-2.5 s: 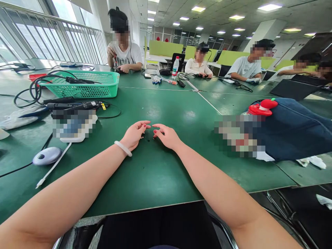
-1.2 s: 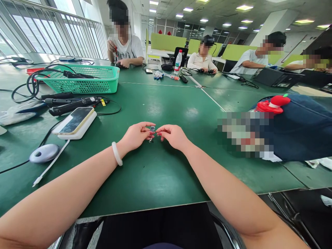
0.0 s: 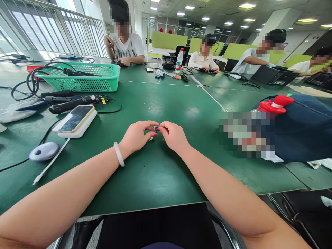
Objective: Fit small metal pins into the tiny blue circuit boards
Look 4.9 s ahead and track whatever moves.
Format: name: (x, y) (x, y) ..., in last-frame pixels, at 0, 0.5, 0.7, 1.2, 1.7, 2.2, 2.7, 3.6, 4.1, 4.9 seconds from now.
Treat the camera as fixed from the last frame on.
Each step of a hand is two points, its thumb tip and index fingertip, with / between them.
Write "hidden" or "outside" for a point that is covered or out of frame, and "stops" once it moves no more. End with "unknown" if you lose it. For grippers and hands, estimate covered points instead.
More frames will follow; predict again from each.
small metal pin piece: (151, 140) (151, 140) (151, 140) (156, 141) (157, 143) stops
left hand: (155, 133)/(159, 126) (157, 132)/(159, 121) (152, 129)/(154, 122) (157, 132)/(158, 127) (153, 129)/(156, 128) (155, 131)/(156, 128) (158, 136)/(157, 132) (157, 133)/(157, 129) (156, 133)/(156, 130) (159, 139)/(159, 135)
right hand: (159, 127)/(158, 132) (159, 128)/(156, 133) (161, 127)/(156, 131) (163, 128)/(162, 135) (157, 140)/(158, 144) (160, 131)/(160, 135) (158, 131)/(160, 134) (164, 138)/(165, 141) (163, 141)/(164, 142) (159, 133)/(159, 137)

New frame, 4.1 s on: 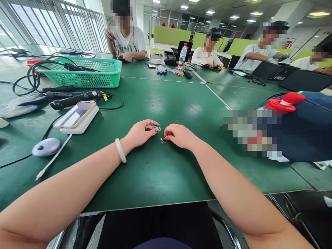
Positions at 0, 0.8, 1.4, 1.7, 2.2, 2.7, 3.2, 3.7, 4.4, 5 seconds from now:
right hand: (165, 138)/(167, 139) (162, 130)/(161, 134) (161, 128)/(165, 131) (164, 139)/(163, 139) (164, 130)/(165, 132) (163, 127)/(164, 130) (165, 127)/(162, 128) (163, 137)/(164, 141) (164, 135)/(163, 138) (167, 127)/(164, 130)

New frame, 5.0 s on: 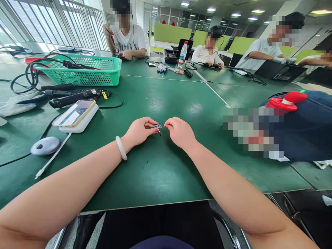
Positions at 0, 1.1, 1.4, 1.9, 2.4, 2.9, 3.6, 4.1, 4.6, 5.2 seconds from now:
tiny blue circuit board: (158, 127) (157, 125) (157, 125) (158, 127) (157, 124) (157, 124) (158, 128) (157, 128) (157, 127) (131, 118)
small metal pin piece: (161, 133) (161, 133) (161, 133) (161, 133) (161, 133) (164, 134) (165, 125) hidden hidden hidden
left hand: (159, 130)/(157, 126) (158, 129)/(156, 124) (158, 130)/(156, 125) (160, 131)/(156, 127) (160, 126)/(158, 123) (159, 126)/(157, 123) (160, 131)/(158, 127) (159, 131)/(159, 128) (159, 129)/(159, 125) (135, 120)/(138, 118)
right hand: (168, 126)/(164, 129) (163, 135)/(162, 137) (164, 134)/(164, 137) (164, 126)/(164, 130) (163, 124)/(161, 125) (161, 136)/(166, 135) (169, 126)/(167, 129) (162, 126)/(159, 130) (161, 130)/(161, 129) (159, 130)/(158, 132)

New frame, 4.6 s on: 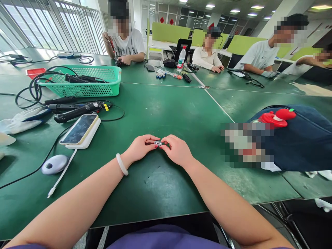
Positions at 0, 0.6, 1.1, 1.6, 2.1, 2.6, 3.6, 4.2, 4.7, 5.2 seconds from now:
tiny blue circuit board: (158, 143) (133, 134) hidden hidden hidden hidden hidden hidden hidden hidden
left hand: (160, 146)/(160, 141) (138, 136)/(140, 133) (111, 140)/(115, 139) (114, 133)/(117, 131) (155, 135)/(159, 134) (118, 122)/(122, 120) (158, 129)/(163, 128) (162, 130)/(163, 130) (161, 135)/(161, 131) (159, 134)/(162, 129)
right hand: (162, 145)/(162, 144) (160, 146)/(159, 147) (163, 145)/(161, 149) (163, 145)/(162, 149) (164, 143)/(161, 146) (164, 143)/(162, 147) (163, 136)/(167, 141) (157, 138)/(167, 140) (161, 136)/(166, 140) (163, 134)/(168, 139)

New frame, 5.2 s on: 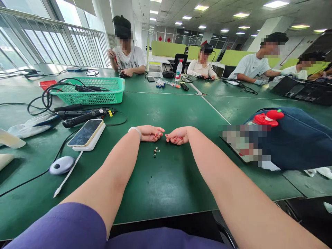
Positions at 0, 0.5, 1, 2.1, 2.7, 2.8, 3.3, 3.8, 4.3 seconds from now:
left hand: (161, 136)/(163, 131) (161, 126)/(159, 129) (159, 125)/(156, 129) (157, 122)/(150, 129) (156, 124)/(154, 131) (156, 125)/(154, 131) (155, 126)/(154, 131) (156, 131)/(160, 132) (150, 139)/(154, 133)
right hand: (164, 136)/(168, 141) (180, 123)/(179, 131) (183, 124)/(183, 131) (183, 143)/(193, 150) (229, 180)/(233, 195) (229, 180)/(234, 194) (217, 175)/(225, 188) (198, 166)/(204, 177) (159, 153)/(155, 150)

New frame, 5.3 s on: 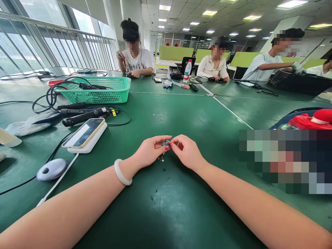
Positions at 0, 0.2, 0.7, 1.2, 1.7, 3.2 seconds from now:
tiny blue circuit board: (166, 144) (166, 144) (166, 143) (167, 143) (160, 140) (162, 144)
left hand: (168, 147)/(171, 138) (170, 148)/(173, 139) (170, 149)/(174, 138) (169, 148)/(174, 138) (164, 143)/(167, 136) (165, 147)/(166, 143)
right hand: (172, 144)/(171, 146) (172, 145)/(171, 147) (172, 143)/(172, 146) (171, 143)/(172, 146) (169, 148)/(168, 150) (176, 151)/(174, 152)

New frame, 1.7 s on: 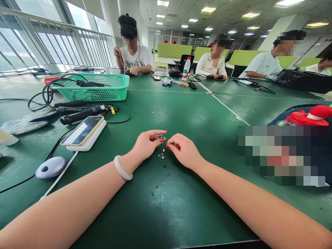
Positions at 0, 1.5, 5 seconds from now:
left hand: (164, 140)/(167, 133) (165, 144)/(165, 140) (167, 146)/(166, 143)
right hand: (169, 145)/(167, 147) (175, 148)/(174, 149) outside

